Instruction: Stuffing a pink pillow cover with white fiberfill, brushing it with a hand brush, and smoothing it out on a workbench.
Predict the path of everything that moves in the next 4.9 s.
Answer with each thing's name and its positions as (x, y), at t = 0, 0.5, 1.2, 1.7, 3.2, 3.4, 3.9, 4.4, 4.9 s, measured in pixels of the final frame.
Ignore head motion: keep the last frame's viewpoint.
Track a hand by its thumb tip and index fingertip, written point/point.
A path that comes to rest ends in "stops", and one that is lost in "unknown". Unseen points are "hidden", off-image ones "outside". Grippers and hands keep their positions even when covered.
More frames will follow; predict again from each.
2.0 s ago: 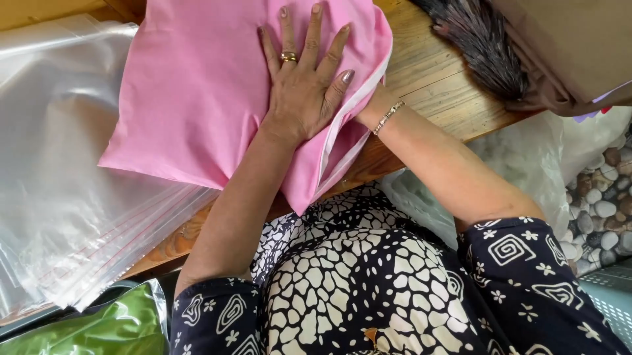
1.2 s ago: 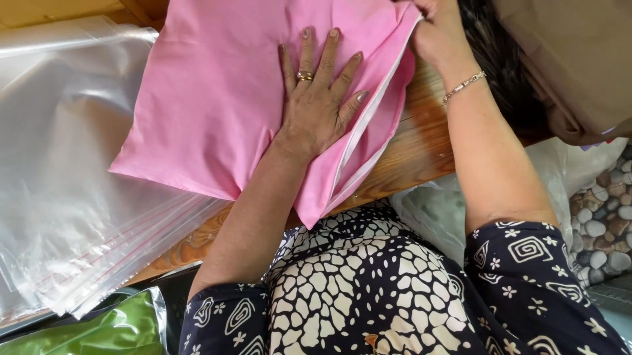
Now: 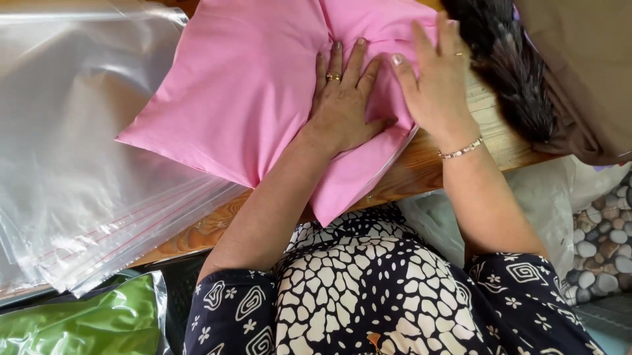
pink pillow: (286, 94) (288, 96) (307, 123) (285, 115) (288, 109) (291, 108) (290, 106) (293, 108) (286, 107)
left hand: (401, 121)/(377, 53) (323, 59)/outside (259, 74)/(177, 47) unknown
right hand: (392, 61)/(402, 28) (388, 106)/(400, 78) (431, 10)/(443, 36) (364, 25)/(374, 23) (359, 17)/(358, 10) outside (346, 6)/outside (353, 12)/(354, 10) (376, 15)/(375, 14)

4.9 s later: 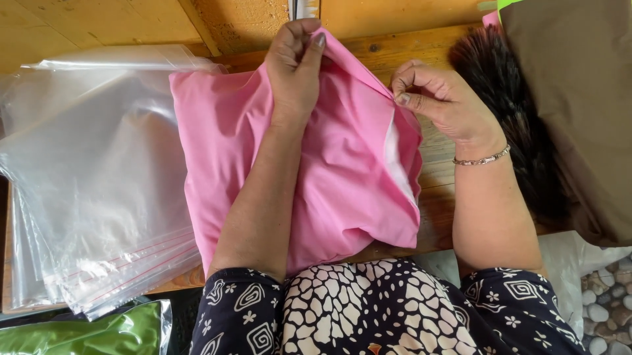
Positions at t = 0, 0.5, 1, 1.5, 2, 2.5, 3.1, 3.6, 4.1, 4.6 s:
pink pillow: (308, 163) (300, 162) (293, 160) (280, 150) (277, 158) (387, 161) (392, 171) (368, 144) (372, 147) (382, 169)
left hand: (324, 40)/(323, 26) (354, 47)/(336, 58) (336, 49)/(330, 76) (298, 55)/(299, 74) (375, 78)/(362, 74) (341, 110)/(312, 81) (338, 177)/(311, 175) (360, 209)/(355, 158) (374, 201)/(361, 173) (363, 222)/(349, 205)
right hand: (398, 97)/(397, 96) (389, 87)/(390, 87) (378, 113)/(377, 111) (418, 207)/(415, 209) (353, 215)/(354, 171) (494, 164)/(493, 128) (499, 133)/(483, 115) (383, 183)/(390, 147) (400, 161)/(401, 135) (434, 164)/(434, 150)

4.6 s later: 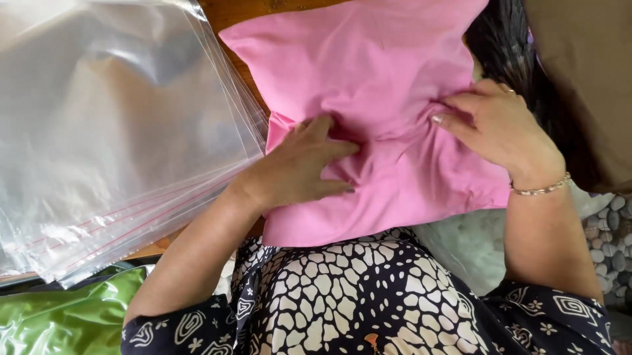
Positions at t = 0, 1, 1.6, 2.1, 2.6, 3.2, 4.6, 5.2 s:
pink pillow: (380, 118) (379, 114) (373, 118) (380, 111) (388, 125) (358, 145) (359, 127) (379, 100)
left hand: (362, 173)/(345, 158) (381, 108)/(376, 85) (386, 106)/(369, 59) (355, 88)/(328, 51) (373, 160)/(348, 155) (359, 99)/(343, 64) (355, 74)/(330, 40) (346, 46)/(279, 29)
right hand: (436, 112)/(435, 98) (377, 27)/(393, 10) (379, 60)/(385, 25) (457, 67)/(490, 39) unknown

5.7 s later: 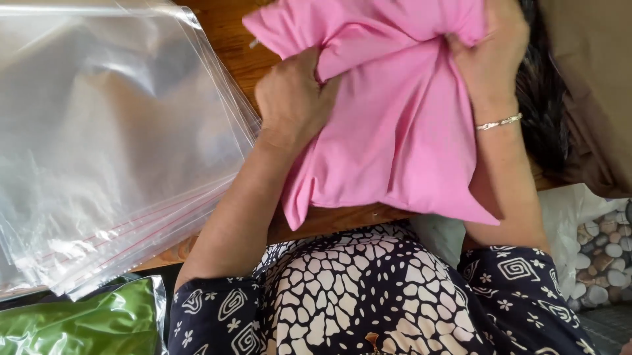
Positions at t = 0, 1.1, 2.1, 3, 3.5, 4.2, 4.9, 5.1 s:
pink pillow: (385, 104) (383, 115) (365, 115) (346, 120) (362, 115) (364, 115) (370, 118) (362, 130)
left hand: (337, 70)/(324, 70) (370, 121)/(357, 70) (401, 148)/(382, 83) (398, 145)/(376, 82) (402, 148)/(387, 83) (402, 159)/(388, 108) (379, 111)/(365, 70) (375, 96)/(353, 17)
right hand: (449, 37)/(457, 10) (463, 116)/(478, 94) (424, 54)/(440, 56) (346, 109)/(350, 85) (413, 59)/(416, 2) (405, 22)/(401, 4) (408, 57)/(422, 62) (372, 98)/(389, 89)

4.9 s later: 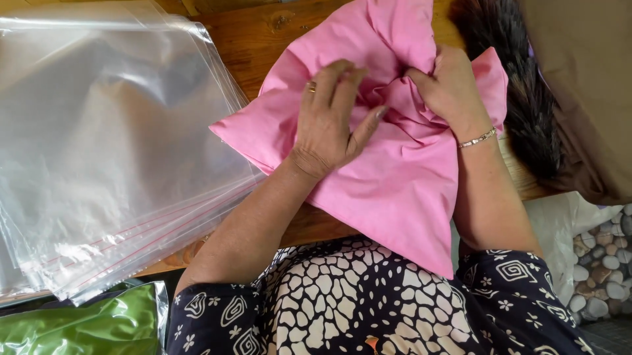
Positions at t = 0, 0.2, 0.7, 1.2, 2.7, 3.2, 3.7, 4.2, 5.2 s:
pink pillow: (373, 128) (366, 138) (351, 135) (334, 130) (343, 124) (336, 130) (330, 133) (341, 133) (383, 109)
left hand: (383, 119)/(369, 83) (378, 107)/(360, 35) (311, 68)/(301, 41) (330, 102)/(340, 63) (380, 124)/(381, 83) (376, 126)/(373, 80) (372, 125)/(369, 74) (375, 119)/(372, 77) (338, 76)/(322, 91)
right hand: (408, 73)/(421, 77) (375, 109)/(391, 101) (434, 68)/(443, 49) (338, 121)/(355, 136) (418, 52)/(433, 63) (364, 93)/(379, 104) (354, 103)/(371, 113) (376, 82)/(389, 106) (460, 61)/(475, 47)

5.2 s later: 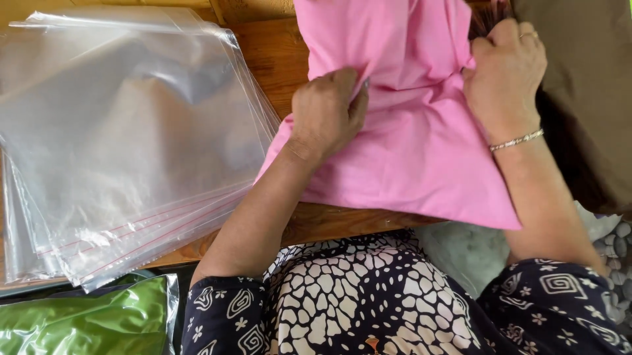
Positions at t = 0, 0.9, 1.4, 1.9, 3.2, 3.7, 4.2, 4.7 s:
pink pillow: (395, 113) (424, 108) (391, 78) (403, 199) (383, 195) (383, 195) (392, 178) (386, 146)
left hand: (358, 79)/(342, 92) (355, 76)/(350, 103) (383, 106)/(382, 113) (374, 101)/(384, 67) (403, 177)/(399, 124) (404, 167)/(409, 130) (381, 109)/(324, 80) (315, 93)/(333, 21)
right hand: (465, 73)/(480, 60) (389, 194)/(423, 152) (388, 160)/(403, 117) (482, 260)/(456, 216) (372, 115)/(387, 119) (369, 113)/(377, 120) (452, 50)/(480, 72) (468, 46)/(483, 70)

